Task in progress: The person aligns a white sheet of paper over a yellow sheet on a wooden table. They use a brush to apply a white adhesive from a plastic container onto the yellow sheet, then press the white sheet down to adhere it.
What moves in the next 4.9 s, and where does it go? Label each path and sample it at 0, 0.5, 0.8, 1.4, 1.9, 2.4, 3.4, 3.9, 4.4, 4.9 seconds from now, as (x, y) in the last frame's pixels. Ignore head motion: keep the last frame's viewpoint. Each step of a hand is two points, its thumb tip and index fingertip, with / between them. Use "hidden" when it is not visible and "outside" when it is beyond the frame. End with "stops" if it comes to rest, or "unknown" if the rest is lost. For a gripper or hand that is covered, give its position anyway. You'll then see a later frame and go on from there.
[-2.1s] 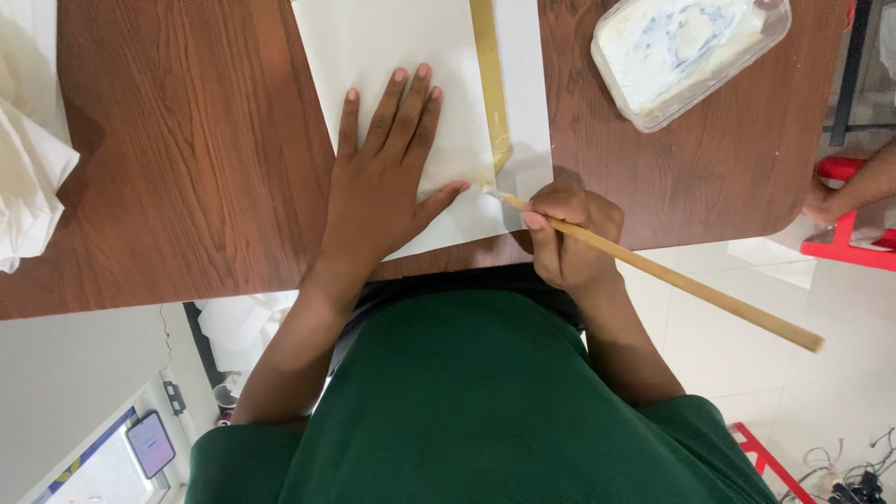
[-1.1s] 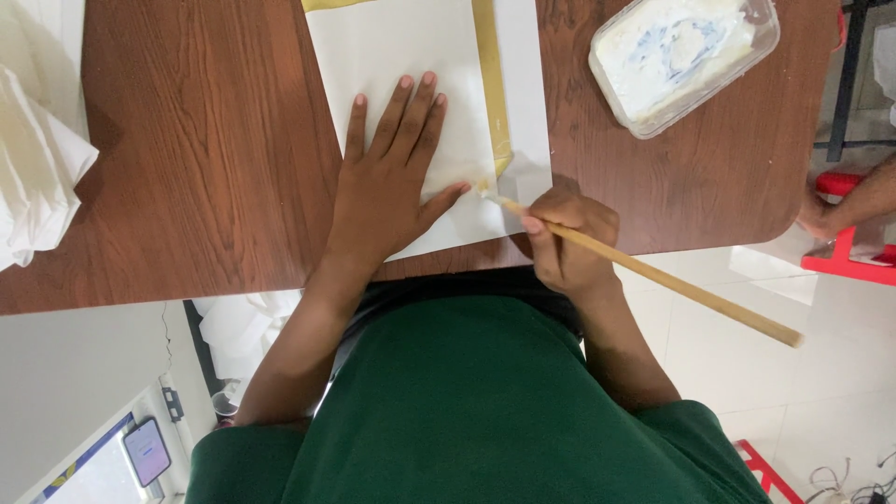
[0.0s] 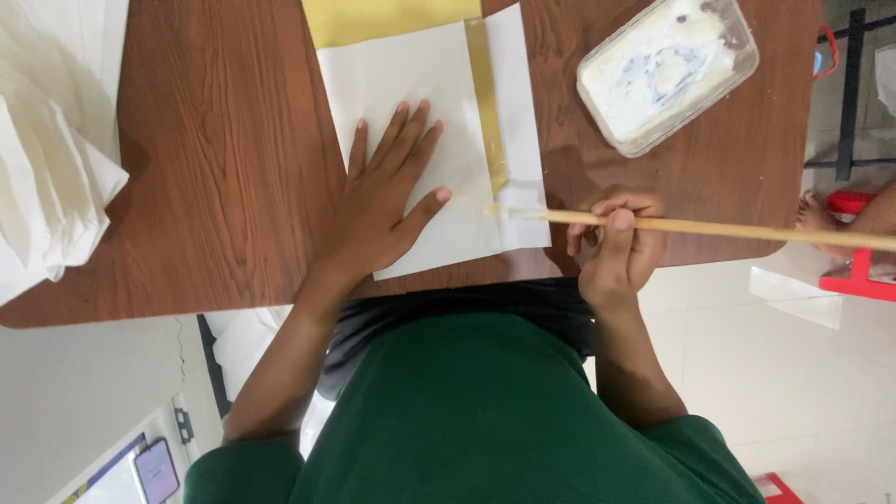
wooden glue brush: (693, 228) (709, 212) (715, 190) (705, 74) (702, 64) (697, 61) (694, 45) stops
left hand: (448, 190)/(440, 122) (560, 201)/(547, 169) (586, 151)/(576, 143) (613, 13)/(620, 11) outside (619, 17)/outside (420, 86)/(425, 38) stops
right hand: (623, 212)/(600, 213) (623, 192)/(611, 191) (674, 166)/(654, 167) (855, 71)/(856, 76) (840, 64)/(834, 68) (840, 65)/(833, 74) (557, 179)/(572, 165) (503, 117)/(515, 114) (462, 88)/(476, 98) (456, 75)/(471, 94)

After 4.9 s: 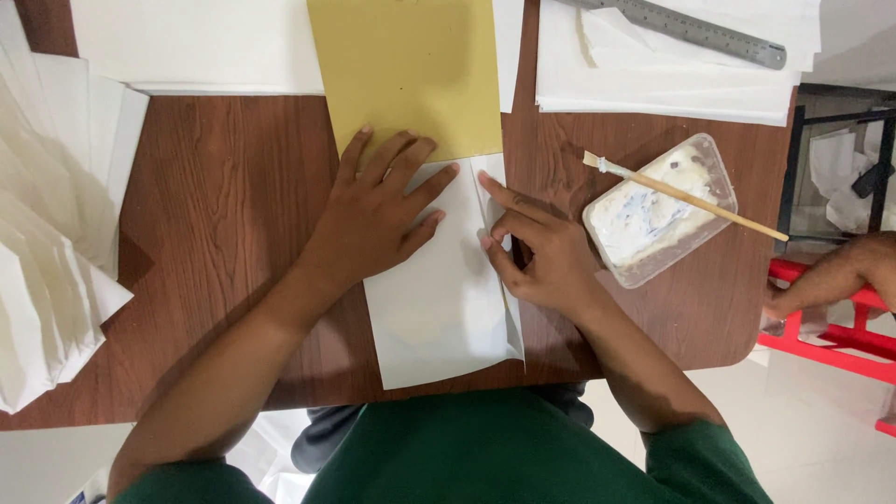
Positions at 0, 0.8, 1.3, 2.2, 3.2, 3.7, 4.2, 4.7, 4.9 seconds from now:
white paper sheet: (435, 269) (431, 258) stops
left hand: (438, 210)/(451, 170) (467, 260)/(456, 200) (487, 319)/(475, 192) (482, 329)/(470, 189) (458, 238)/(457, 171) (456, 235)/(455, 178) (442, 382)/(449, 354) (419, 352)/(445, 337) (415, 345)/(441, 329)
right hand: (486, 229)/(499, 248) (534, 306)/(536, 286) (505, 353)/(520, 351) (495, 361)/(501, 365) (476, 391)/(486, 310) (512, 429)/(500, 391) (547, 361)/(540, 346) (548, 345)/(542, 337) (547, 344)/(542, 335)

